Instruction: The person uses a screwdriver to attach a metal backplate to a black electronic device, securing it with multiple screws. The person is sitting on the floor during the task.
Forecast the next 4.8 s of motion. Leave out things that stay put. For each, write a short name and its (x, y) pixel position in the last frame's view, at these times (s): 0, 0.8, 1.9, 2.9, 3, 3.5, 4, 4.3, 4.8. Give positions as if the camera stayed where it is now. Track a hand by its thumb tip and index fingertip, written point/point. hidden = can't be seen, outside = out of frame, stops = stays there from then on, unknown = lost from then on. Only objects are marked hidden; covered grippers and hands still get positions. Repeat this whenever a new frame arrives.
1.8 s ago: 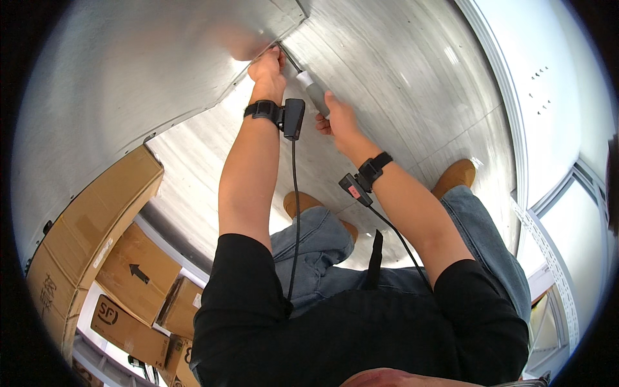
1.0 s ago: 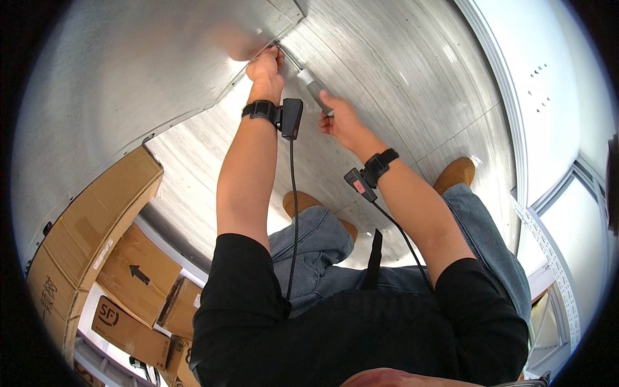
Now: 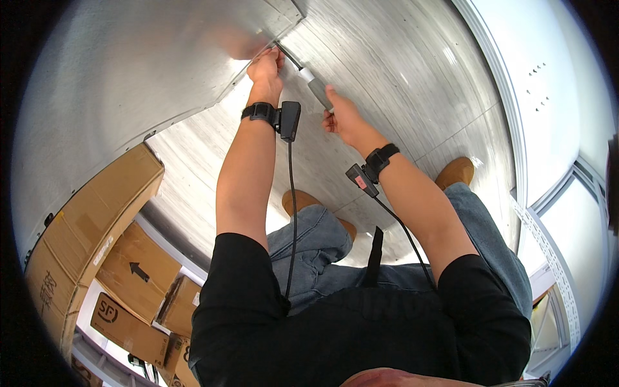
grey-handled screwdriver: (307, 75) (333, 84) (475, 108) (298, 110) (292, 114) (257, 120) (253, 118) stops
small metal screw: hidden hidden (486, 50) (252, 90) (249, 95) (230, 85) (229, 83) stops
left hand: (275, 49)/(273, 48) (321, 45)/(314, 40) (488, 51)/(484, 50) (246, 90)/(254, 87) (243, 93)/(251, 90) (230, 87)/(229, 86) stops
right hand: (327, 88)/(322, 107) (347, 96)/(345, 105) (472, 120)/(462, 118) (308, 118)/(316, 115) (301, 123)/(310, 118) (263, 132)/(271, 129) (259, 129)/(267, 127) (258, 127)/(266, 127) (263, 123)/(265, 131)

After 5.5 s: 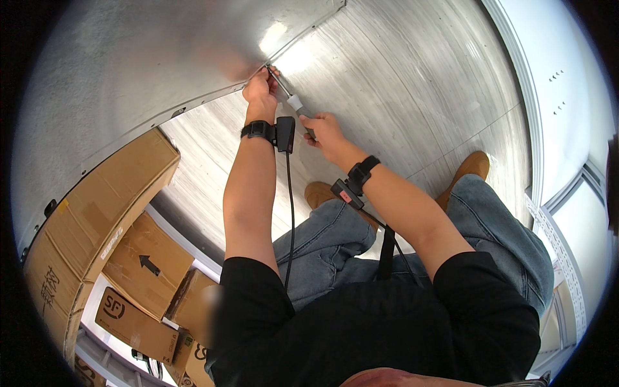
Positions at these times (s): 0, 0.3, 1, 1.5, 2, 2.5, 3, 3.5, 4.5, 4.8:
grey-handled screwdriver: (295, 103) (294, 102) (294, 101) (294, 100) (294, 98) (294, 99) (295, 95) (315, 94) (567, 85) (559, 86)
small metal screw: hidden hidden hidden hidden hidden hidden hidden hidden (527, 34) (513, 26)
left hand: (263, 69)/(269, 67) (263, 70)/(268, 67) (265, 69)/(269, 67) (264, 69)/(268, 67) (264, 69)/(268, 67) (262, 69)/(267, 66) (261, 70)/(266, 68) (265, 72)/(270, 71) (524, 47)/(518, 34) (513, 28)/(506, 17)
right hand: (308, 107)/(304, 121) (303, 112)/(304, 123) (309, 106)/(304, 123) (310, 98)/(305, 120) (311, 100)/(305, 120) (310, 104)/(305, 116) (314, 101)/(308, 104) (334, 95)/(327, 100) (575, 101)/(567, 95) (566, 101)/(558, 96)

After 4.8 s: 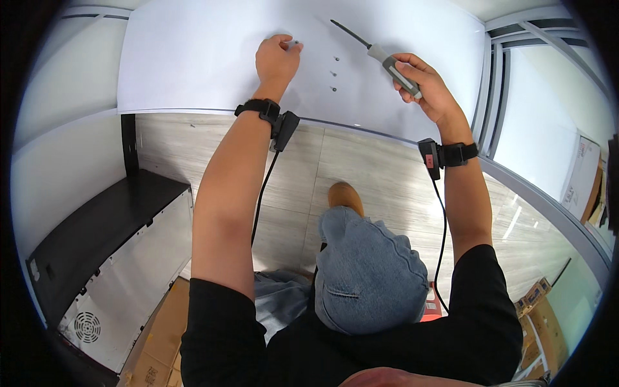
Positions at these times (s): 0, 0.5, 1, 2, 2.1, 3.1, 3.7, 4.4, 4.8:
grey-handled screwdriver: (377, 53) (309, 74) (207, 268) (196, 334) (195, 336) (191, 337) (190, 336) (188, 345) (189, 341)
small metal screw: (296, 43) (239, 72) (176, 263) (160, 317) (157, 317) (153, 319) (154, 321) (155, 329) (153, 321)
left hand: (298, 45)/(287, 41) (232, 77)/(241, 73) (177, 260)/(176, 257) (162, 316)/(161, 311) (159, 316)/(158, 310) (156, 318)/(154, 311) (157, 320)/(155, 312) (160, 328)/(161, 322) (158, 321)/(159, 313)
right hand: (398, 61)/(390, 63) (338, 75)/(330, 69) (222, 275)/(210, 255) (209, 342)/(208, 332) (208, 344)/(207, 334) (204, 345)/(204, 335) (203, 344)/(206, 336) (201, 348)/(210, 350) (202, 345)/(209, 345)

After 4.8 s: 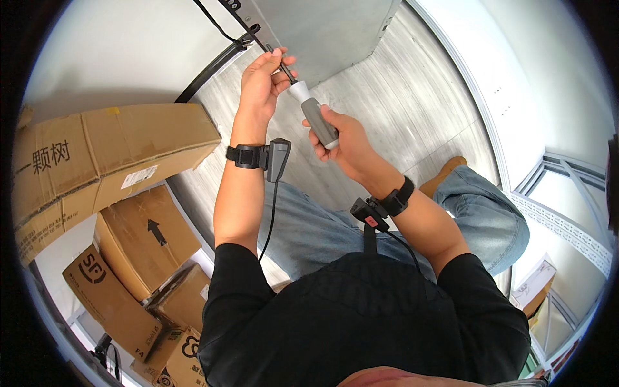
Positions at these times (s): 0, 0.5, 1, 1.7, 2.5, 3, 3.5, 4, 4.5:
grey-handled screwdriver: (300, 92) (301, 90) (393, 81) (546, 123) (525, 141) (512, 101) (492, 62) (460, 46) (424, 63)
small metal screw: hidden hidden hidden (532, 115) (532, 115) (522, 70) (479, 45) (440, 27) (417, 23)
left hand: (275, 51)/(285, 51) (265, 47)/(280, 40) (322, 70)/(332, 68) (486, 109)/(484, 107) (514, 115)/(512, 113) (487, 66)/(491, 68) (443, 46)/(448, 47) (403, 26)/(411, 28) (389, 23)/(388, 23)
right hand: (325, 104)/(310, 125) (328, 100)/(319, 121) (417, 95)/(413, 106) (550, 137)/(545, 133) (527, 151)/(523, 146) (521, 112)/(515, 106) (507, 73)/(501, 67) (472, 57)/(473, 58) (433, 78)/(427, 77)

